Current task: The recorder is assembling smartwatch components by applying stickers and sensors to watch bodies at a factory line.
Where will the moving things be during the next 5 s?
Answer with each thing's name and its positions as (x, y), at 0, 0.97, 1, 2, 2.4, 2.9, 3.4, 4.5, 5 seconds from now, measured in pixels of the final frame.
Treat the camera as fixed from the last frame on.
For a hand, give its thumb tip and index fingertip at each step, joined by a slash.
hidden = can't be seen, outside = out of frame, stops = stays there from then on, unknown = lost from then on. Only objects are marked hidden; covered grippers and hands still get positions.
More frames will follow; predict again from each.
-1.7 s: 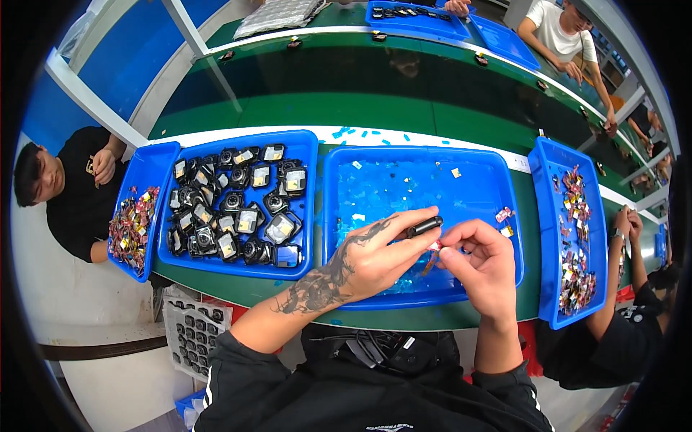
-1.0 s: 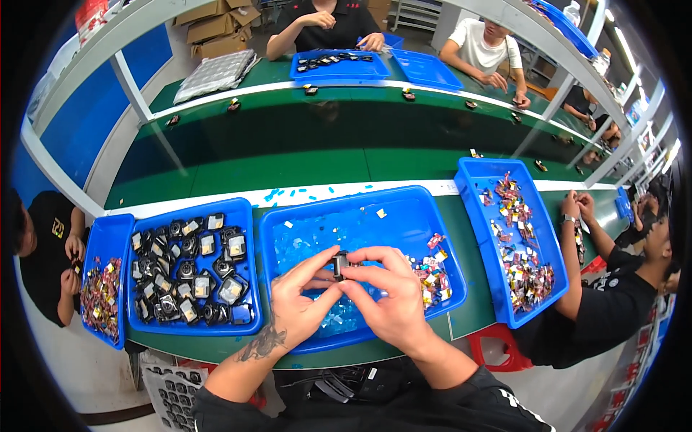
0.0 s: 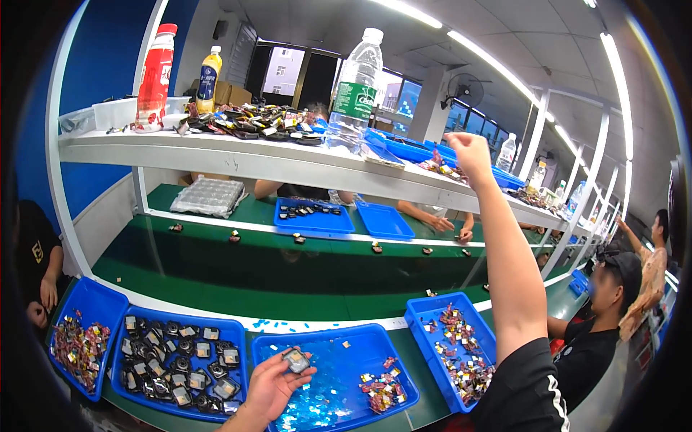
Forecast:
black watch body: (296, 360) (311, 368) (315, 368) (301, 361) (302, 361) (305, 364) (309, 365) (310, 368) (318, 365)
red circuit board with battery: hidden hidden hidden (390, 358) (387, 357) (384, 363) (331, 385) (311, 384) (339, 386)
left hand: (286, 360)/(298, 350) (308, 366)/(314, 354) (307, 369)/(312, 358) (314, 375)/(318, 370) (315, 376)/(319, 370) (323, 381)/(326, 372) (327, 379)/(331, 376) (328, 385)/(328, 379) (315, 373)/(310, 348)
right hand: (452, 134)/(451, 135) (379, 373)/(380, 369) (378, 371)/(381, 368) (407, 351)/(408, 343) (397, 363)/(396, 354) (387, 363)/(385, 356) (346, 365)/(340, 363) (342, 379)/(336, 365) (335, 377)/(333, 371)

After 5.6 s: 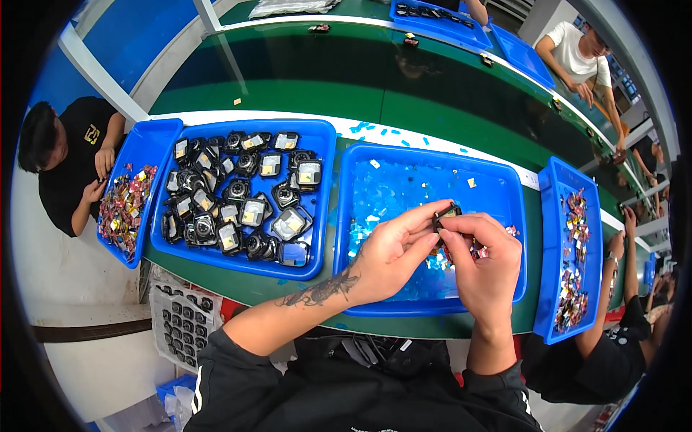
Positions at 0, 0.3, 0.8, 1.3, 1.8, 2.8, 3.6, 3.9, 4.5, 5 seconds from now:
black watch body: (447, 217) (448, 221) (452, 231) (441, 220) (441, 228) (438, 248) (410, 209) (411, 213) (437, 232) hidden
red circuit board with battery: (471, 247) (475, 252) (477, 254) (443, 246) (449, 256) (436, 263) (416, 219) (414, 223) (447, 249) hidden
left hand: (435, 240)/(446, 202) (436, 244)/(448, 207) (434, 245)/(449, 210) (423, 233)/(441, 200) (435, 254)/(454, 236) (435, 263)/(447, 236) (412, 221)/(403, 187) (413, 224)/(405, 190) (425, 253)/(422, 197) unknown
right hand: (446, 232)/(449, 222) (448, 236)/(452, 231) (452, 238)/(484, 249) (456, 254)/(462, 242) (460, 255)/(458, 246) (446, 257)/(465, 245) (546, 284)/(546, 281) (538, 272)/(539, 267) (445, 242)/(456, 208) unknown

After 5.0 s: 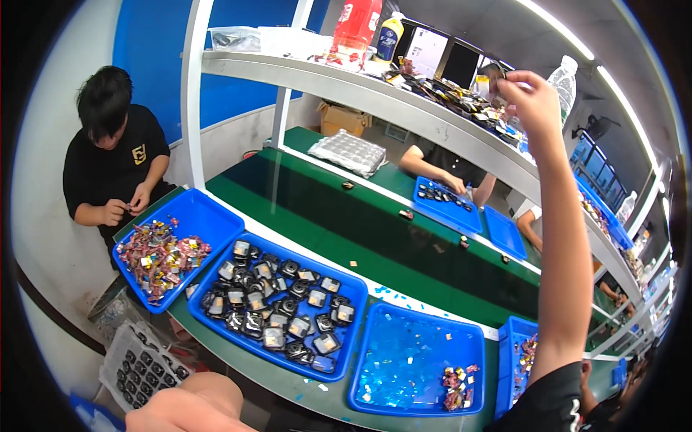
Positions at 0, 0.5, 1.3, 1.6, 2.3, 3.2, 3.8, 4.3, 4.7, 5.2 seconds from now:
black watch body: hidden hidden hidden hidden (411, 359) (394, 364) (392, 358) (405, 368) (399, 368) (402, 358)
red circuit board with battery: hidden hidden hidden hidden (457, 379) (479, 380) (473, 382) (403, 381) (410, 375) (419, 371)
right hand: (501, 88)/(503, 86) (472, 71)/(472, 70) (337, 323)/(337, 321) (342, 324)/(341, 316) (458, 388)/(465, 377) (479, 381)/(481, 379) (473, 380)/(477, 374) (410, 378)/(414, 374) (413, 375)/(413, 370) (427, 367)/(424, 369)

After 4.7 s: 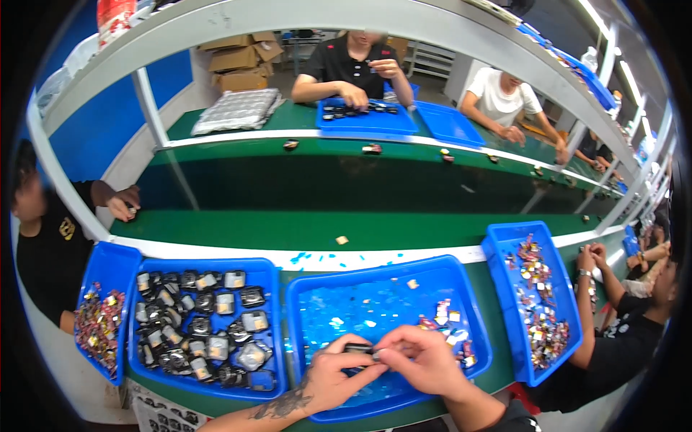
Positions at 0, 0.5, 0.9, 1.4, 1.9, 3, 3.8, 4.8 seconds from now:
black watch body: (360, 350) (358, 337) (353, 339) (352, 333) (343, 322) (354, 337) hidden (374, 331)
red circuit board with battery: (376, 355) (385, 350) (386, 355) (370, 349) (385, 341) hidden hidden (378, 361)
left hand: (380, 372)/(378, 362) (377, 357)/(378, 349) (381, 363)/(376, 354) (376, 355)/(371, 346) (367, 341)/(367, 335) (373, 356)/(356, 349) (379, 377)/(387, 369) (359, 345)/(364, 317)
right hand: (380, 356)/(378, 349) (393, 344)/(390, 347) (391, 334)/(392, 332) (376, 355)/(373, 341) (390, 339)/(387, 334) (398, 349)/(397, 345) (388, 359)/(385, 353) (384, 350)/(380, 342)

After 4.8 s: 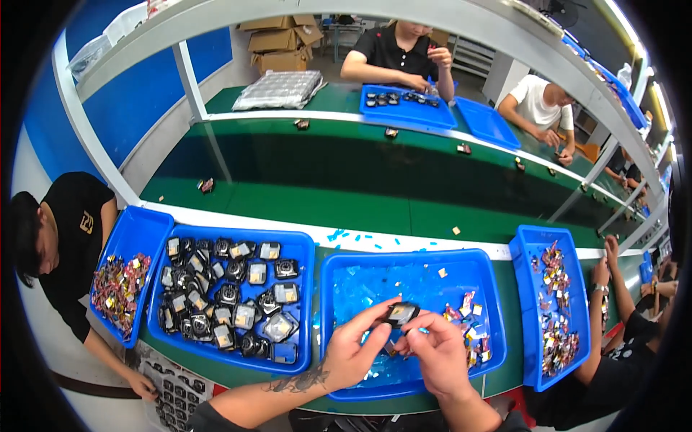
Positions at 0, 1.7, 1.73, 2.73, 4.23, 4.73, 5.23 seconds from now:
red circuit board with battery: (401, 345) (424, 325) (426, 326) (414, 328) (409, 320) (411, 322) (401, 319)
left hand: (385, 327)/(393, 299) (397, 330)/(405, 302) (397, 331)/(406, 304) (401, 334)/(414, 309) (403, 338)/(409, 324) (402, 336)/(406, 300) (399, 332)/(394, 294)
right hand: (409, 333)/(405, 325) (406, 324)/(411, 323) (407, 325)/(413, 324) (422, 320)/(424, 316) (418, 334)/(429, 322) (413, 330)/(429, 314) (407, 330)/(418, 300)

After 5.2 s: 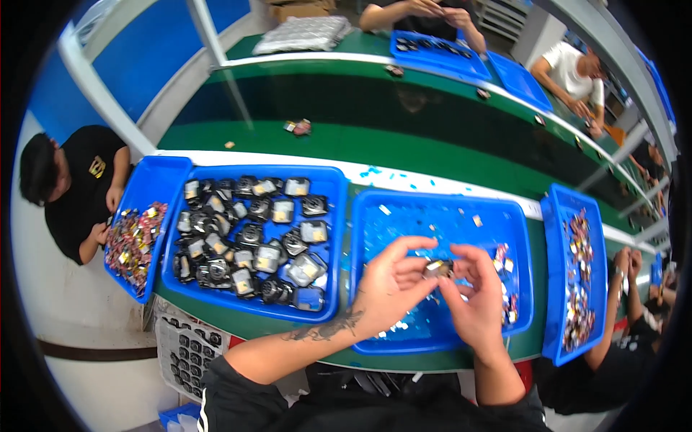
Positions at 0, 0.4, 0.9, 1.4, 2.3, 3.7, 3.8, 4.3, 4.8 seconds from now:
black watch body: (438, 270) (430, 204) (462, 156) (516, 171) stops
red circuit board with battery: (441, 269) (427, 205) (462, 154) (516, 167) stops
black watch body: hidden hidden hidden hidden (409, 271) (425, 274) (425, 273) (428, 272) (434, 253)
red circuit board with battery: hidden hidden hidden hidden hidden (438, 294) (438, 294) (447, 286) (467, 282)
left hand: (438, 283)/(435, 241) (372, 228)/(375, 194) (321, 216)/(328, 197) (323, 195)/(319, 191) (428, 276)/(426, 262) (440, 303)/(439, 294) (440, 302)/(438, 294) (444, 292)/(446, 294) (428, 267)/(436, 240)
right hand: (444, 282)/(459, 250) (439, 210)/(445, 180) (466, 160)/(476, 146) (540, 252)/(544, 244) (510, 272)/(515, 267) (453, 286)/(455, 282) (451, 284)/(454, 281) (462, 287)/(458, 269) (460, 283)/(463, 274)

